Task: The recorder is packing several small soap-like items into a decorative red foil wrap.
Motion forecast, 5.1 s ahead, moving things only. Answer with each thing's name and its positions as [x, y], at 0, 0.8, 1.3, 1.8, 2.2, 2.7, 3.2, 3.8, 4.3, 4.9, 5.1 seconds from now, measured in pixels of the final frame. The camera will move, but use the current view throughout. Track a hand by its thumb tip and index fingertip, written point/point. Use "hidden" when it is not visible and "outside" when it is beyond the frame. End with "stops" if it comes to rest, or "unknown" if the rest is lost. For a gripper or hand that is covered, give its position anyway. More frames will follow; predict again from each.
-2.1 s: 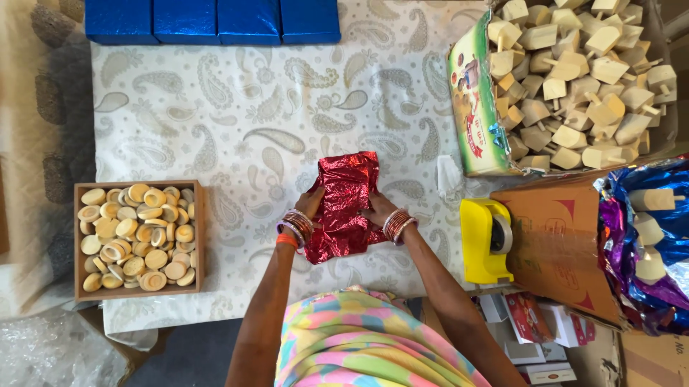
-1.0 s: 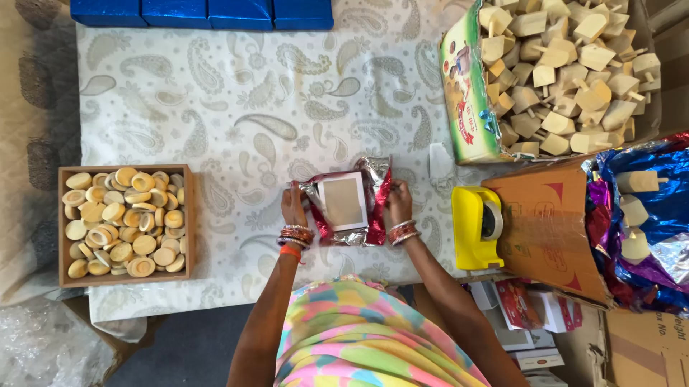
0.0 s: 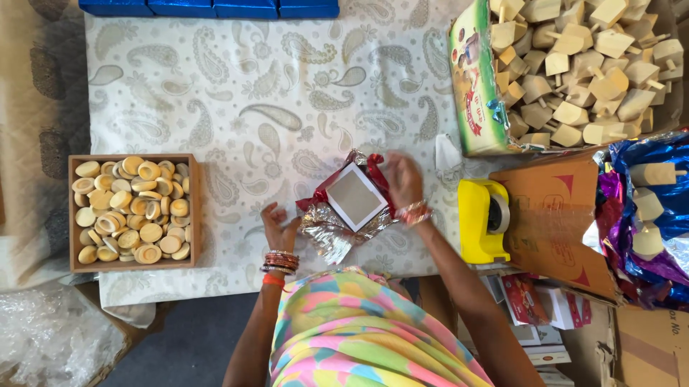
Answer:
red foil wrapping sheet: [344, 209] [353, 215] [339, 220] [336, 228] [344, 223] [348, 223] [343, 224] [338, 211] [334, 210] [337, 199] [338, 197]
small white and orange box: [356, 197] [350, 204] [339, 210] [339, 210] [339, 210] [339, 210] [339, 210] [339, 210] [339, 210] [339, 210] [334, 201]
left hand: [300, 218]/[280, 203] [324, 228]/[316, 221] [298, 239]/[293, 231] [295, 258]/[291, 249] [304, 257]/[310, 238] [310, 246]/[325, 217] [298, 262]/[313, 244] [293, 239]/[293, 236] [299, 228]/[290, 221] [304, 205]/[299, 205] [308, 203]/[301, 202]
right hand: [389, 166]/[388, 157] [370, 225]/[358, 224] [349, 276]/[354, 241] [384, 251]/[367, 239] [391, 251]/[375, 238] [400, 246]/[383, 237] [392, 229]/[378, 218] [381, 208]/[380, 208] [370, 200]/[371, 194] [376, 211]/[377, 209] [382, 210]/[389, 198]

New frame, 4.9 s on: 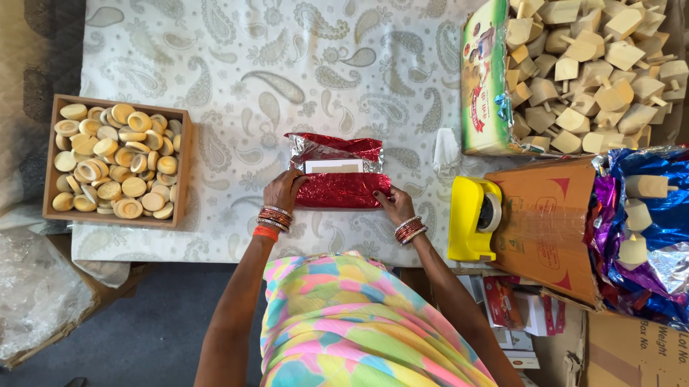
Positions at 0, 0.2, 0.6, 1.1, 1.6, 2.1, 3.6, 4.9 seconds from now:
left hand: [305, 176]/[300, 176] [309, 175]/[302, 174] [307, 174]/[301, 171] [342, 195]/[342, 182] [334, 180]/[337, 173] [336, 179]/[338, 173] [339, 183]/[335, 157] [336, 193]/[337, 177]
right hand: [375, 193]/[376, 192] [382, 192]/[390, 182] [335, 220]/[332, 194] [346, 201]/[343, 191] [361, 157]/[342, 159] [349, 154]/[342, 159] [357, 153]/[353, 151] [351, 160]/[339, 157]

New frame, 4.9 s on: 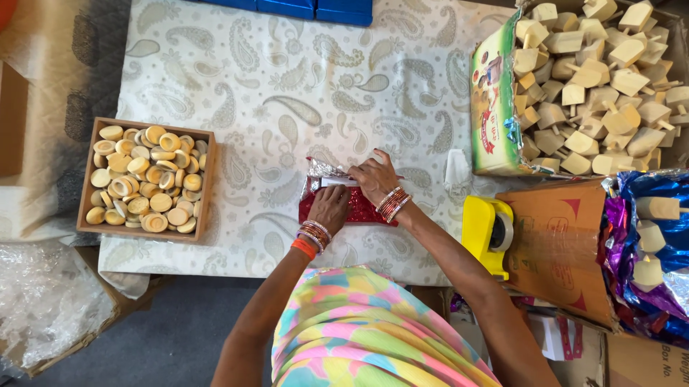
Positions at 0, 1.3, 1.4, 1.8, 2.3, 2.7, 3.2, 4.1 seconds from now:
left hand: [346, 207]/[348, 192] [333, 198]/[334, 188] [333, 198]/[330, 190] [334, 200]/[329, 194] [334, 202]/[325, 196] [317, 198]/[309, 176] [325, 206]/[329, 187] [323, 205]/[337, 193]
right hand: [361, 175]/[350, 172] [349, 191]/[343, 183] [347, 192]/[342, 185] [345, 195]/[341, 189] [345, 203]/[342, 194] [343, 205]/[341, 195] stops

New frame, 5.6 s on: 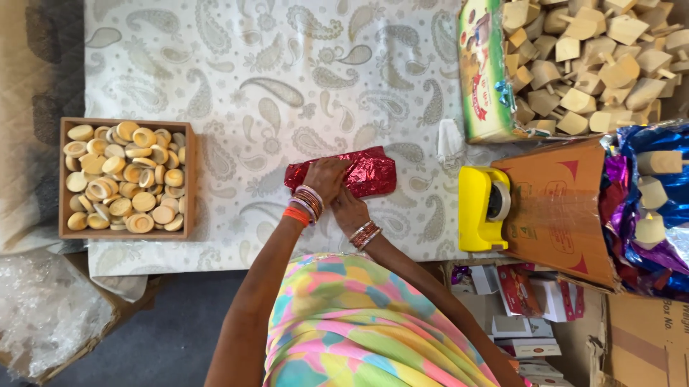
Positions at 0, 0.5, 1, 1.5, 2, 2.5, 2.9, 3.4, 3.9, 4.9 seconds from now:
left hand: [342, 173]/[349, 158] [344, 188]/[352, 155] [349, 204]/[355, 166] [346, 199]/[355, 177] [345, 194]/[353, 178] [347, 196]/[354, 184] [346, 196]/[354, 183] [347, 196]/[354, 183] [340, 197]/[353, 180] [320, 182]/[311, 155]
right hand: [337, 201]/[336, 189] [377, 177]/[376, 158] [374, 175]/[367, 172] [375, 182]/[367, 178] [376, 182]/[368, 179] [375, 187]/[364, 179] [375, 190]/[366, 182] [377, 196]/[367, 191] [362, 208]/[364, 182] [343, 218]/[340, 192]

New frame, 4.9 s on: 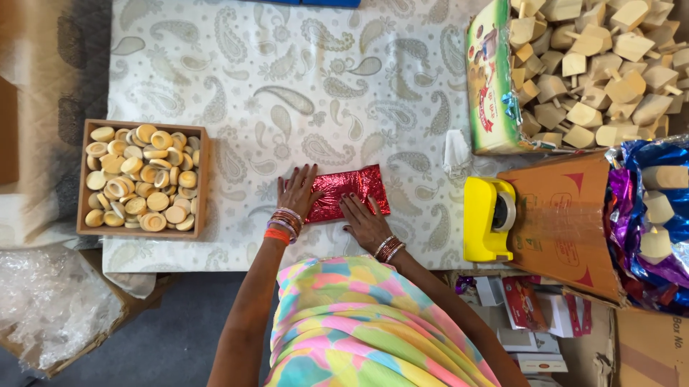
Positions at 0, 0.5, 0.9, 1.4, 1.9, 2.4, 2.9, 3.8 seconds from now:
red foil wrapping sheet: [338, 195] [342, 192] [360, 184] [355, 190] [348, 196] [354, 179] stops
small white and orange box: hidden hidden hidden hidden [349, 209] [357, 187] stops
left hand: [322, 192]/[314, 165] [321, 199]/[311, 180] [316, 206]/[323, 189] [323, 222]/[332, 193] [321, 225]/[322, 194] [339, 195]/[326, 167] [340, 194]/[328, 165] [342, 192]/[330, 171]
right hand: [344, 228]/[341, 202] [366, 208]/[348, 193] [396, 191]/[398, 169] [378, 223]/[382, 193] [377, 226]/[377, 196] [380, 204]/[386, 176] [372, 181]/[373, 171] [374, 184]/[374, 181]

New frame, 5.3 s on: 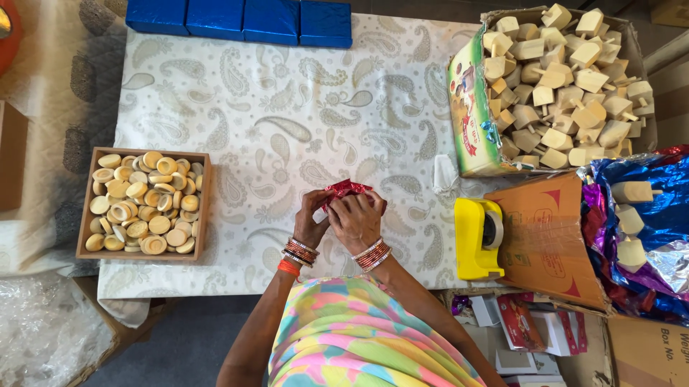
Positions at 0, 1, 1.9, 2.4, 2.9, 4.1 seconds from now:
left hand: [334, 214]/[323, 191] [342, 219]/[324, 188] [347, 225]/[328, 201] [345, 224]/[340, 200] [346, 226]/[346, 198] [348, 221]/[343, 198]
right hand: [330, 208]/[334, 203] [389, 213]/[392, 199] [362, 190]/[357, 182] [360, 185]/[358, 177] [392, 170]/[390, 160] [368, 215]/[365, 206]

